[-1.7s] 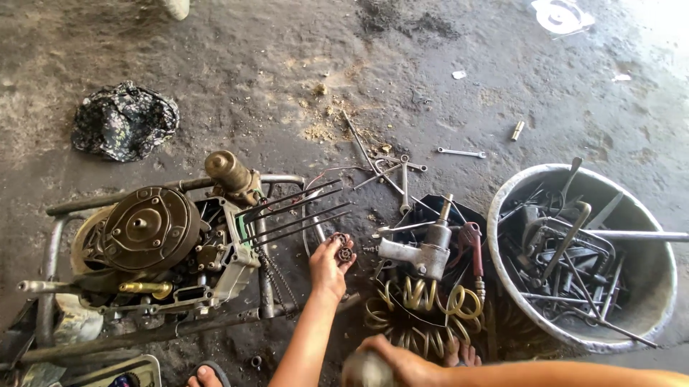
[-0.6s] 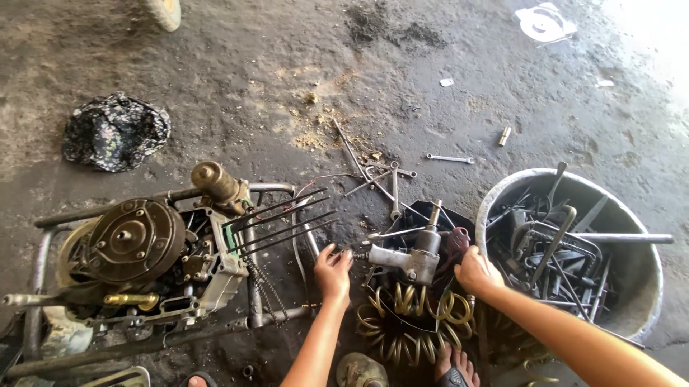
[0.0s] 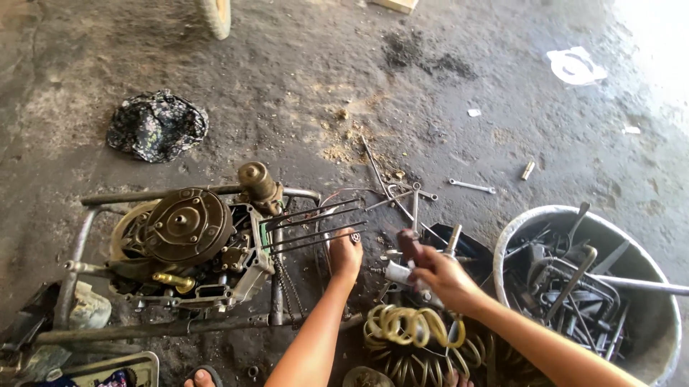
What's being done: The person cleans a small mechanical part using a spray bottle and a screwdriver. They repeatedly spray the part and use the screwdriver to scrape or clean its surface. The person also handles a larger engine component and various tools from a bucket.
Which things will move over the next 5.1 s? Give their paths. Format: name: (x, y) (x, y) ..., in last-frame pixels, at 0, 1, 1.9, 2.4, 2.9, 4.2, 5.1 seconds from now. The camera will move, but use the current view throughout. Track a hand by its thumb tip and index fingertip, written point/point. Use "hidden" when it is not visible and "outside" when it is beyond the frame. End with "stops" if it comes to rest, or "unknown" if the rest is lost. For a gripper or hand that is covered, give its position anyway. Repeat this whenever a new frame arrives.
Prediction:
small metal shaft with bearings: (354, 238) (351, 237) (351, 238) (350, 239) (349, 239) (384, 255) (397, 248)
red air blow gun: (409, 245) (384, 245) (385, 243) (385, 244) (383, 248) (462, 250) (462, 250)
yellow coiled air hose: (416, 333) (401, 323) (400, 323) (398, 324) (401, 323) (422, 330) (422, 330)
left hand: (357, 238)/(351, 232) (347, 232)/(345, 230) (352, 238)/(347, 227) (350, 236)/(347, 233) (349, 240)/(346, 236) (395, 259)/(393, 237) (391, 252)/(392, 233)
right hand: (415, 266)/(413, 253) (390, 261)/(389, 258) (391, 259)/(390, 254) (391, 261)/(390, 257) (390, 263)/(387, 257) (393, 254)/(390, 252) (403, 245)/(398, 247)

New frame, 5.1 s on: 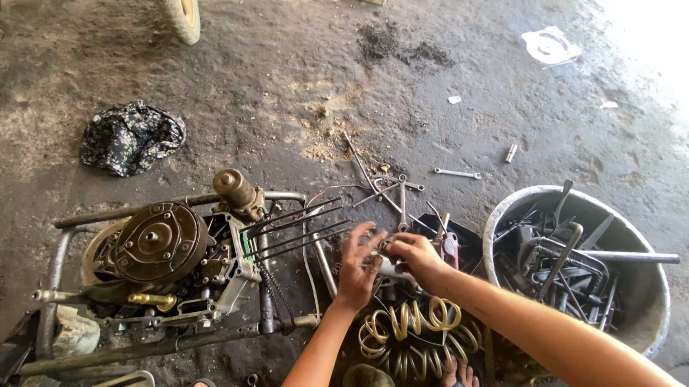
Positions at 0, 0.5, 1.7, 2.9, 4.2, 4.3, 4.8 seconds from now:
small metal shaft with bearings: (384, 247) (388, 250) (376, 260) (345, 249) stops
red air blow gun: (450, 246) (450, 246) (450, 246) (400, 265) stops
yellow coiled air hose: (412, 331) (412, 331) (412, 331) (414, 345) (402, 340) stops
left hand: (376, 254)/(378, 233) (370, 249)/(375, 236) (389, 267)/(381, 243) (358, 251)/(345, 243) stops
right hand: (390, 244)/(386, 246) (392, 245)/(389, 246) (387, 254)/(381, 251) (402, 282)/(400, 265) (395, 281)/(393, 266) stops

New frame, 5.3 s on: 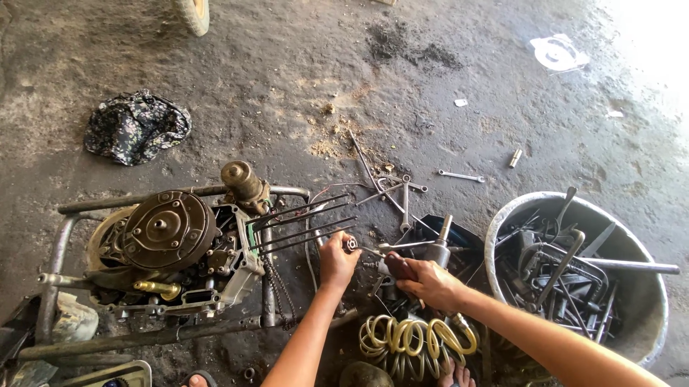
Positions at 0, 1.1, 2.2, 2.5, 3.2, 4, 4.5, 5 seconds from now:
red air blow gun: (399, 267) (473, 260) stops
plastic bottle of dark liquid: (365, 375) (365, 375) (382, 327) (384, 327) (386, 327) (387, 327) (386, 327) (366, 378)
yellow coiled air hose: (418, 339) (438, 326) stops
right hand: (399, 283)/(398, 268) (429, 307)/(414, 290) (376, 326)/(379, 305) (376, 311)/(379, 316) (377, 309)/(379, 316) (378, 307)/(380, 315) (377, 311)/(382, 318) (379, 381)/(367, 352)

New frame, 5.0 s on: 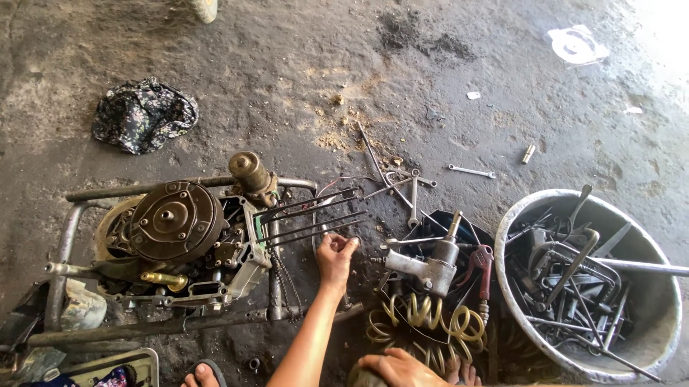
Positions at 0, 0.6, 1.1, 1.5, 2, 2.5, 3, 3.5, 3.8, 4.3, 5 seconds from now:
small metal shaft with bearings: (351, 242) (350, 239) (351, 233) (349, 228) (357, 218) (354, 225) (356, 225) (357, 227) (358, 229) (355, 228) (362, 238)
red air blow gun: (481, 259) (481, 259) (480, 262) (470, 253) (396, 263) (394, 263) (394, 261) (397, 259) (396, 261) (398, 261) (402, 268)
yellow coiled air hose: (426, 325) (426, 325) (426, 325) (424, 336) (413, 334) (408, 328) (410, 328) (412, 329) (410, 332) (419, 337) (421, 342)
left hand: (355, 241)/(349, 235) (353, 238)/(349, 233) (356, 231)/(345, 224) (353, 226)/(347, 219) (360, 220)/(352, 214) (359, 223)/(352, 219) (362, 225)/(356, 220) (365, 228)/(360, 216) (367, 230)/(357, 218) (364, 228)/(361, 220) (366, 242)/(363, 225)
right hand: (382, 378)/(371, 349) (410, 360)/(386, 335) (470, 276)/(494, 264) (462, 274)/(472, 255) (403, 290)/(400, 253) (405, 290)/(403, 254) (404, 288)/(404, 254) (405, 284)/(404, 251) (406, 285)/(404, 251) (407, 287)/(404, 253) (411, 290)/(407, 257)

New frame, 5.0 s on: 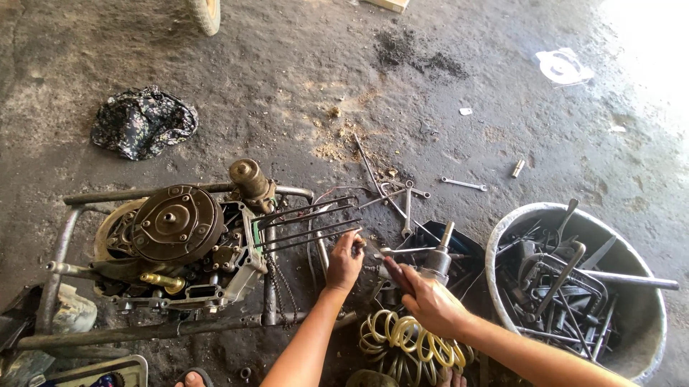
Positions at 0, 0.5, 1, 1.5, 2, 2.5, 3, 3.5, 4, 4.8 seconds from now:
small metal shaft with bearings: (357, 245) (357, 242) (358, 240) (361, 242) (363, 246) (364, 249) (364, 249) (364, 250) (349, 271) (346, 250)
red air blow gun: (397, 274) (398, 273) (403, 275) (399, 272) (418, 271) (411, 286) (409, 281) (420, 274) (466, 260) (462, 268)
left hand: (361, 249)/(358, 232) (357, 249)/(358, 230) (359, 248)/(360, 241) (362, 250)/(361, 243) (362, 252)/(361, 247) (363, 255)/(361, 251) (361, 255)/(362, 251) (362, 254)/(362, 251) (353, 278)/(351, 272) (338, 270)/(338, 265)
right hand: (406, 297)/(402, 264) (408, 296)/(402, 265) (413, 298)/(408, 268) (408, 295)/(403, 268) (425, 295)/(419, 257) (428, 311)/(411, 269) (420, 307)/(405, 268) (429, 298)/(419, 264) (467, 279)/(469, 255) (466, 286)/(467, 268)

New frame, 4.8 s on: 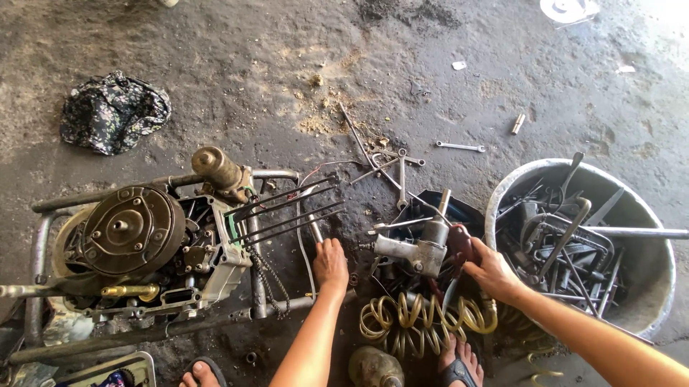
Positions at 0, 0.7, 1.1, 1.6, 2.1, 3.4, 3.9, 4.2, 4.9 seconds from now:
small metal shaft with bearings: (341, 234) (338, 218) (337, 217) (338, 218) (339, 218) (337, 218) (337, 217) (334, 221) (334, 235)
red air blow gun: (461, 245) (372, 229) (368, 223) (370, 226) (370, 229) (370, 233) (376, 224) (431, 223) (467, 243)
yellow coiled air hose: (425, 318) (389, 313) (387, 305) (388, 303) (388, 307) (390, 311) (391, 310) (410, 308) (414, 313)
left hand: (335, 254)/(334, 249) (338, 217)/(333, 209) (339, 215)/(333, 207) (341, 219)/(335, 207) (343, 220)/(337, 207) (344, 223)/(337, 209) (345, 222)/(336, 208) (344, 226)/(335, 215) (335, 232)/(327, 228)
right hand: (465, 264)/(466, 245) (378, 243)/(379, 240) (373, 237)/(373, 233) (375, 238)/(374, 233) (376, 241)/(374, 237) (377, 245)/(375, 241) (384, 241)/(381, 229) (432, 239)/(433, 228) (400, 364)/(367, 334)

